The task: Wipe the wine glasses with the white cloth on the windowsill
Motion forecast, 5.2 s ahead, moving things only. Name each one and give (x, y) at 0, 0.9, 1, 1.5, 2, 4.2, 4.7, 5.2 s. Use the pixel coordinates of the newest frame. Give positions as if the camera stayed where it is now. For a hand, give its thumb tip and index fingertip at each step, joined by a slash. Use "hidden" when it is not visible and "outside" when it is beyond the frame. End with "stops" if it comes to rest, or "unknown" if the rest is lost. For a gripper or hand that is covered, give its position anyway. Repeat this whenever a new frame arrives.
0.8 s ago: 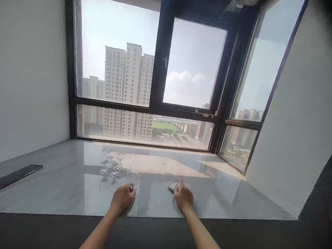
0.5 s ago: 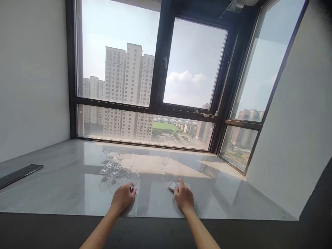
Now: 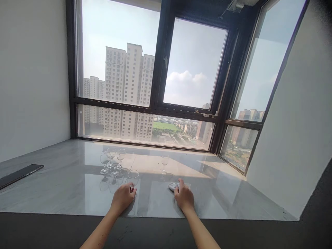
white cloth: (174, 187) (173, 188) (172, 187) (137, 170) (127, 177) (124, 184) (122, 176) (126, 181)
clear wine glass: (133, 180) (135, 182) (135, 182) (135, 181) (130, 183) hidden (127, 186) (106, 187)
right hand: (178, 187)/(179, 180) (178, 188)/(177, 181) (177, 189)/(175, 182) (144, 173)/(143, 158) (129, 176)/(130, 163) (124, 178)/(125, 175) (135, 162)/(131, 160) (137, 175)/(133, 176)

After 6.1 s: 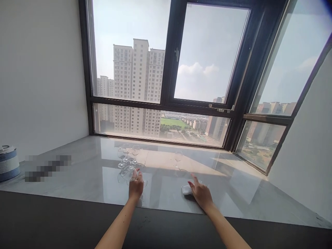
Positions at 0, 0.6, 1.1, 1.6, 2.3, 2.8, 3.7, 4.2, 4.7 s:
clear wine glass: (136, 176) (148, 172) (166, 164) (178, 162) (181, 160) (181, 159) (182, 165) stops
left hand: (139, 172)/(140, 169) (149, 177)/(147, 175) (164, 170)/(161, 168) (179, 169)/(176, 165) (183, 165)/(176, 162) (186, 166)/(176, 162) (144, 168)/(141, 170) (129, 166)/(123, 168) (136, 165)/(134, 166)
right hand: (190, 181)/(191, 174) (195, 180)/(199, 172) (196, 179)/(201, 172) (196, 179)/(201, 171) (196, 178)/(201, 172) (197, 178)/(201, 172) (196, 180)/(198, 175) stops

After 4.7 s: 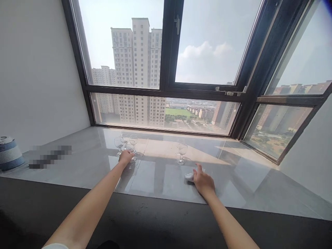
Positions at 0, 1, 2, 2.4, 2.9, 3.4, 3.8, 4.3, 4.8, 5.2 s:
clear wine glass: (130, 149) (151, 163) stops
left hand: (134, 154)/(133, 155) (153, 171)/(153, 173) (153, 171)/(152, 173) (153, 171)/(152, 173) (153, 171)/(152, 173) (153, 171)/(152, 173) (153, 171)/(153, 172) stops

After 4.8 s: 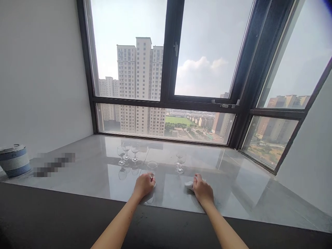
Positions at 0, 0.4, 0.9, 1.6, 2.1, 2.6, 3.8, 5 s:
white cloth: (190, 185) (190, 185) (190, 185) (190, 185) (189, 184) (189, 185) (189, 186) (187, 167)
right hand: (196, 178)/(196, 176) (195, 178)/(196, 177) (196, 179)/(196, 176) (196, 178)/(196, 176) (196, 179)/(196, 177) (195, 179)/(196, 177) (193, 181)/(195, 178) (187, 163)/(189, 159)

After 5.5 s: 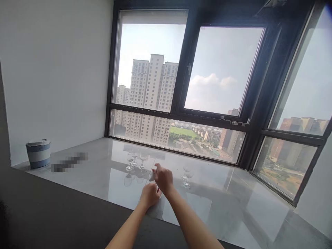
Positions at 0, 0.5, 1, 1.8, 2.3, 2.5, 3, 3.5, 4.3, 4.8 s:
white cloth: (155, 174) (153, 173) (153, 173) (151, 175) (162, 167) (157, 176) (151, 186) (175, 206) (200, 208) (201, 208)
clear wine glass: (158, 181) (157, 182) (157, 181) (153, 185) (147, 178) (139, 177) (137, 176) (141, 175) (151, 180) (171, 181)
left hand: (158, 190)/(157, 192) (158, 190)/(157, 193) (159, 190)/(157, 193) (158, 187)/(157, 190) (151, 179)/(152, 179) (147, 176)/(149, 177) (144, 174)/(147, 176) (149, 174)/(149, 175) (157, 179)/(156, 181) (174, 186)/(171, 187)
right hand: (155, 169)/(156, 164) (155, 169)/(156, 163) (154, 170)/(155, 164) (154, 171)/(154, 163) (167, 164)/(168, 161) (163, 171)/(163, 169) (156, 177)/(159, 173) (179, 198)/(178, 188) (205, 205)/(206, 193) (206, 205)/(210, 191)

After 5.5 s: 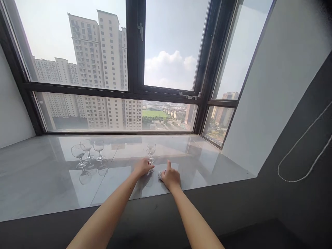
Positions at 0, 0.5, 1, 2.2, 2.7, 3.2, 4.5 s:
clear wine glass: (79, 155) (79, 155) (79, 155) (79, 155) (79, 155) (79, 155) (104, 164)
left hand: (154, 166)/(150, 166) (152, 166)/(150, 165) (152, 165)/(150, 167) (151, 166)/(152, 163) (151, 166)/(151, 163) (99, 163)/(98, 165) (112, 177)/(109, 177)

